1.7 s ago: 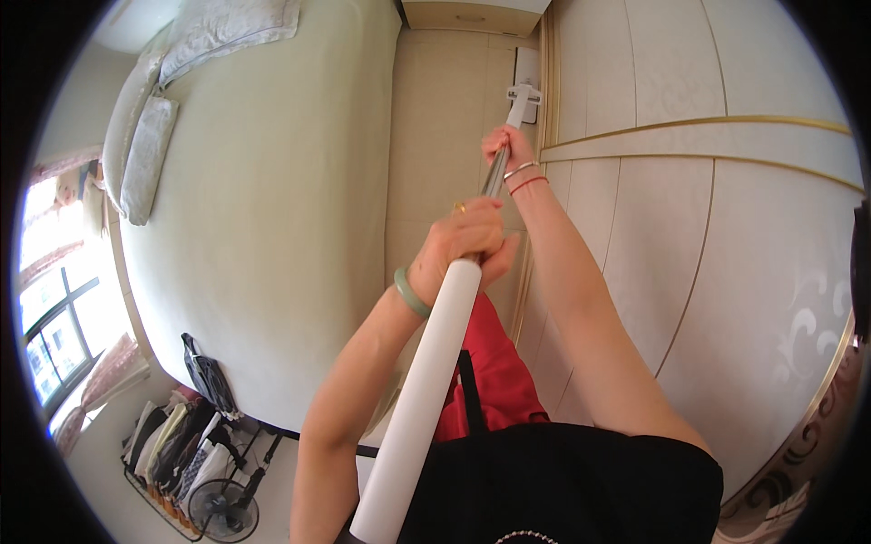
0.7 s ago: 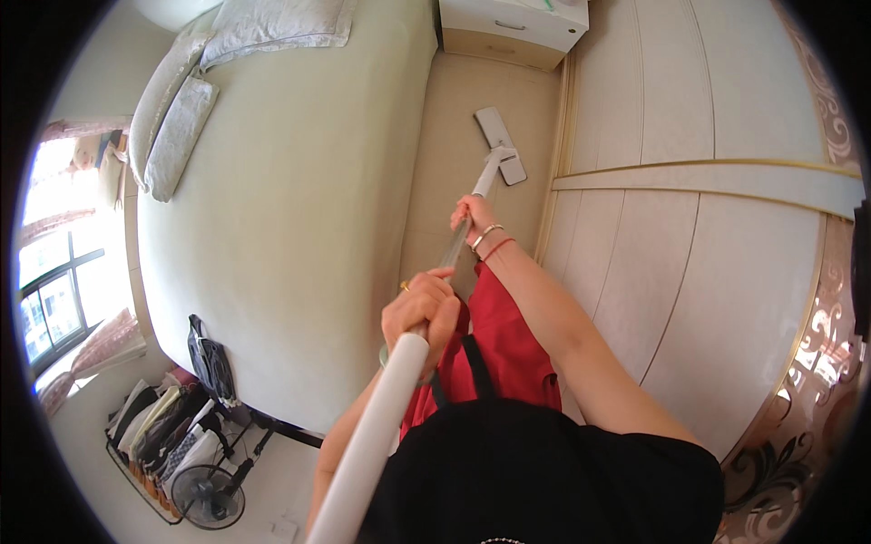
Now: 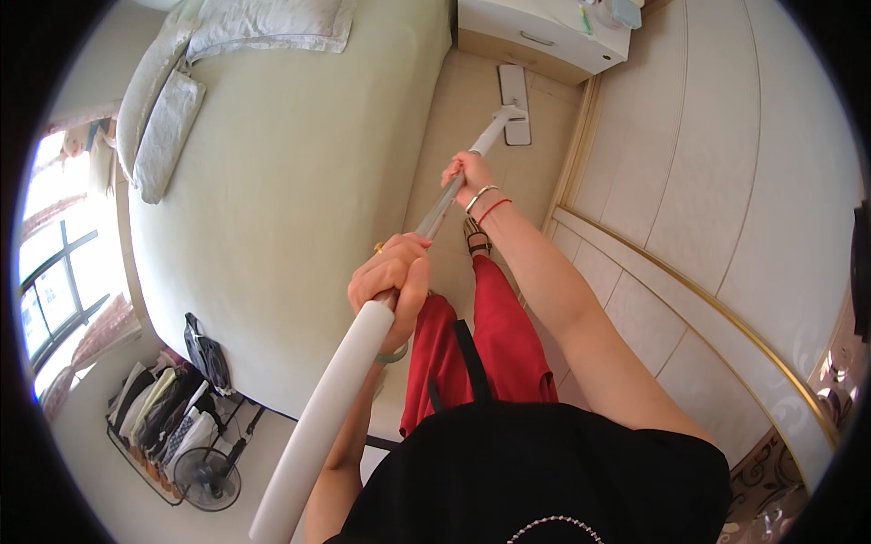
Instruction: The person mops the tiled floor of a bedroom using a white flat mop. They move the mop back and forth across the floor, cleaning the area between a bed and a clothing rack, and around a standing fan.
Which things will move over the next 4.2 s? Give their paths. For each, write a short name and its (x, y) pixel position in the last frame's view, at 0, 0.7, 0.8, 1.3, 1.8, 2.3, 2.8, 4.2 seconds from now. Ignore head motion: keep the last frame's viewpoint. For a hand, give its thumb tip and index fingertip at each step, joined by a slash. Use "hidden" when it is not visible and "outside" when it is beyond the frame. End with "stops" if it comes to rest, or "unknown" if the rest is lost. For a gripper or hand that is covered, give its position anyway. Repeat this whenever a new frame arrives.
white flat mop: (437, 214) (418, 244) (430, 220) (395, 263) (378, 332) (395, 261) (362, 372) (381, 302)
left hand: (418, 260)/(403, 287) (398, 328)/(402, 343) (430, 295)/(423, 308) (358, 331)/(374, 345) (346, 397)/(359, 411) (365, 328)/(379, 338) (330, 436)/(346, 450) (351, 383)/(371, 391)
right hand: (455, 159)/(461, 162) (427, 187)/(430, 191) (432, 168)/(435, 171) (406, 204)/(406, 205) (393, 266)/(393, 269) (407, 200)/(407, 204) (377, 308)/(377, 312) (392, 236)/(394, 236)

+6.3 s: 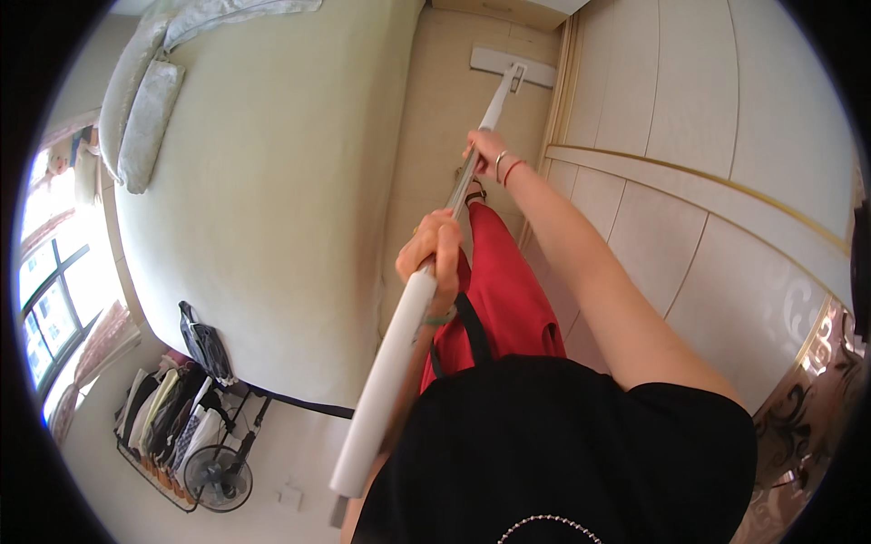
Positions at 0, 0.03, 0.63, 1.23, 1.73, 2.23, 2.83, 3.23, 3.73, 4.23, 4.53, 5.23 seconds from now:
white flat mop: (461, 188) (455, 199) (413, 314) (393, 279) (418, 191) (378, 315) (391, 215) (385, 266) (362, 272) (390, 245) (380, 339) (391, 188)
left hand: (443, 233)/(452, 252) (431, 252)/(440, 272) (409, 404)/(386, 417) (386, 365)/(365, 387) (404, 239)/(406, 258) (359, 386)/(373, 396) (368, 284)/(378, 298) (366, 335)/(380, 345) (333, 345)/(352, 358) (377, 308)/(387, 323) (361, 415)/(377, 426) (376, 249)/(388, 260)
right hand: (469, 143)/(469, 146) (462, 155)/(462, 158) (426, 240)/(432, 245) (407, 221)/(410, 223) (428, 137)/(427, 141) (384, 249)/(385, 253) (395, 165)/(398, 170) (390, 205)/(392, 210) (372, 213)/(373, 217) (394, 187)/(395, 194) (384, 276)/(386, 281) (392, 143)/(393, 148)

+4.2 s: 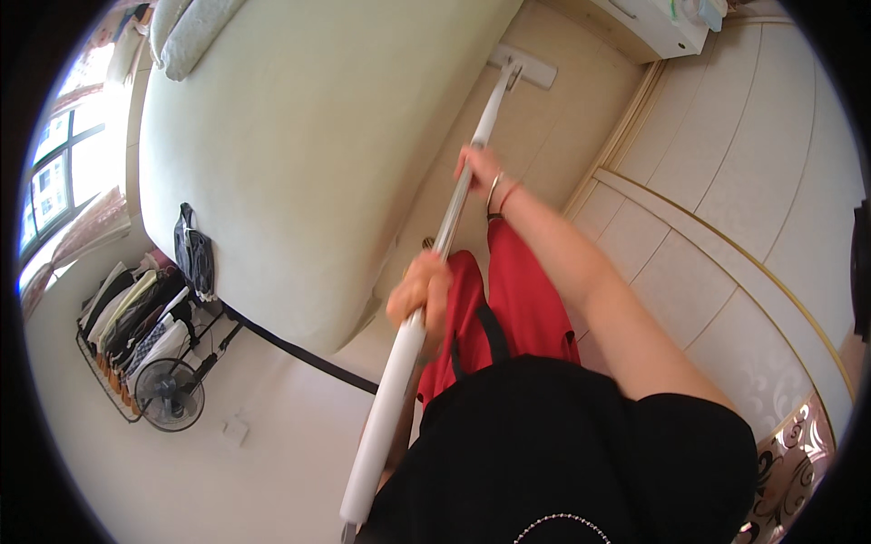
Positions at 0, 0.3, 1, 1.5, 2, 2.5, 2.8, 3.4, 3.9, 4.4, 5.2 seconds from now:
white flat mop: (453, 211) (413, 302) (474, 155) (403, 276) (480, 150) (426, 284) (505, 131) (434, 301) (553, 140) (494, 265) (406, 346)
left hand: (440, 273)/(443, 292) (383, 381)/(395, 395) (460, 212)/(466, 227) (360, 349)/(378, 365) (460, 197)/(464, 218) (391, 356)/(404, 372) (482, 169)/(486, 194) (401, 376)/(406, 392) (541, 170)/(541, 192) (481, 331)/(465, 349) (403, 426)/(379, 434)
right hand: (464, 154)/(462, 161) (427, 238)/(426, 244) (478, 111)/(476, 116) (424, 210)/(423, 217) (486, 108)/(486, 113) (440, 219)/(444, 227) (509, 101)/(513, 104) (450, 236)/(453, 244) (555, 110)/(556, 113) (510, 202)/(514, 211) (429, 265)/(437, 274)

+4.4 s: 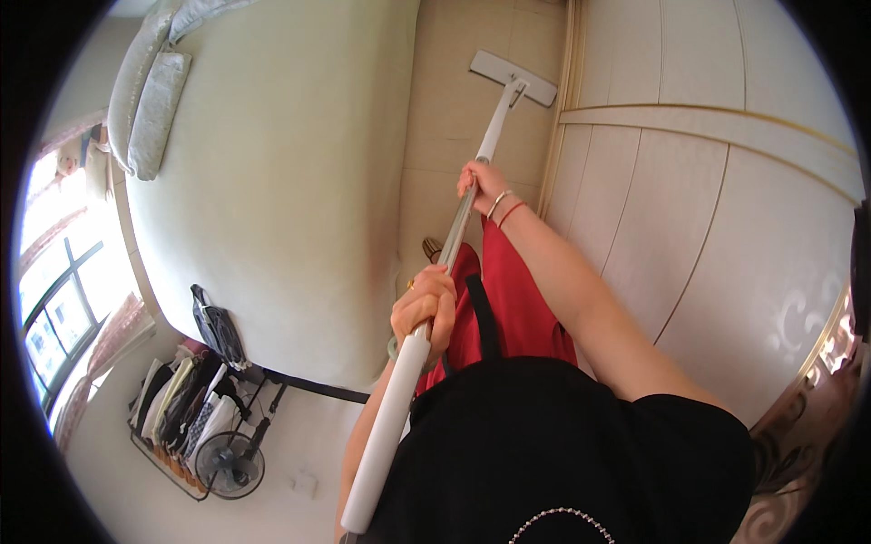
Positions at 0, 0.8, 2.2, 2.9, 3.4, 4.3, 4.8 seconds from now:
white flat mop: (457, 228) (397, 340) (381, 436) (389, 336) (398, 442) (400, 426) (393, 378)
left hand: (448, 292)/(438, 316) (406, 422)/(382, 434) (367, 483)/(375, 488) (376, 401)/(386, 406) (387, 488)/(396, 492) (392, 479)/(401, 481) (387, 442)/(397, 443)
right hand: (463, 168)/(470, 174) (404, 256)/(415, 262) (387, 384)/(387, 389) (392, 271)/(393, 278) (398, 389)/(399, 394) (398, 363)/(400, 369) (389, 311)/(390, 317)

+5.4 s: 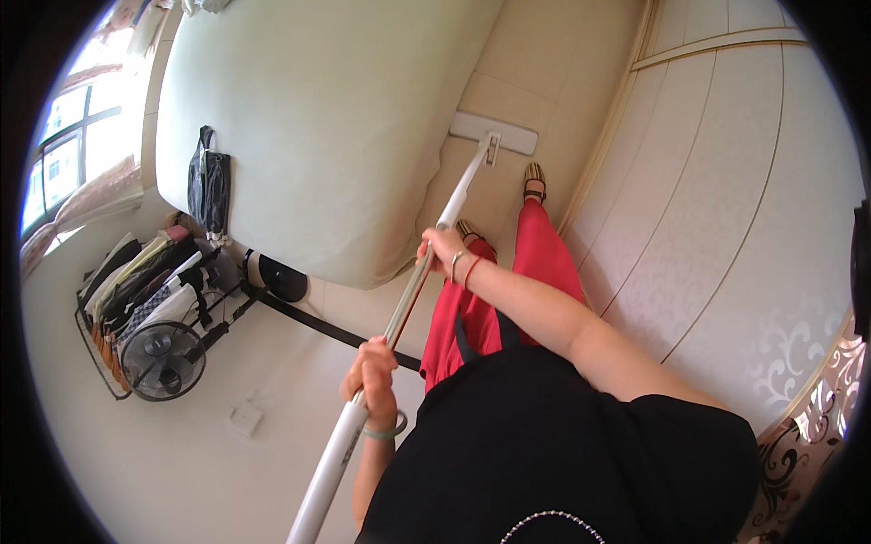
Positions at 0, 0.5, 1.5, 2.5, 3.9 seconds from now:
white flat mop: (410, 295) (479, 138) (431, 276) (488, 209) (461, 227)
left hand: (372, 356)/(386, 374) (457, 165)/(463, 187) (394, 332)/(399, 350) (463, 250)/(463, 272) (437, 289)/(436, 305)
right hand: (427, 233)/(427, 235) (485, 103)/(484, 105) (452, 220)/(450, 226) (505, 162)/(505, 167) (471, 169)/(476, 176)

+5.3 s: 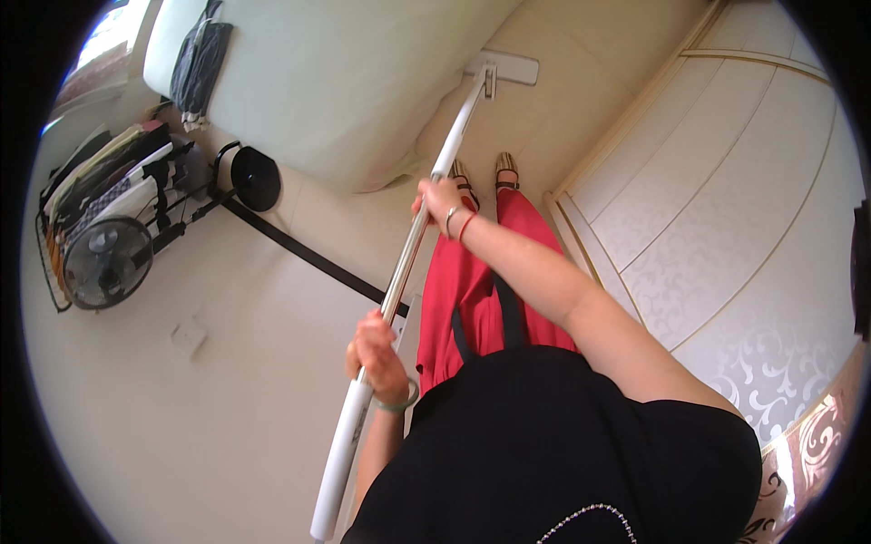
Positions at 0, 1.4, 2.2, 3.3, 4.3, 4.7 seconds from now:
white flat mop: (406, 261) (394, 392) (457, 261) (480, 245) (506, 240) (412, 349)
left hand: (365, 343)/(379, 355) (366, 444)/(377, 452) (427, 336)/(429, 350) (455, 318)/(446, 334) (476, 318)/(471, 332) (389, 418)/(390, 427)
right hand: (423, 188)/(423, 189) (404, 329)/(405, 332) (469, 192)/(470, 196) (494, 176)/(493, 184) (518, 170)/(521, 179) (432, 274)/(427, 282)

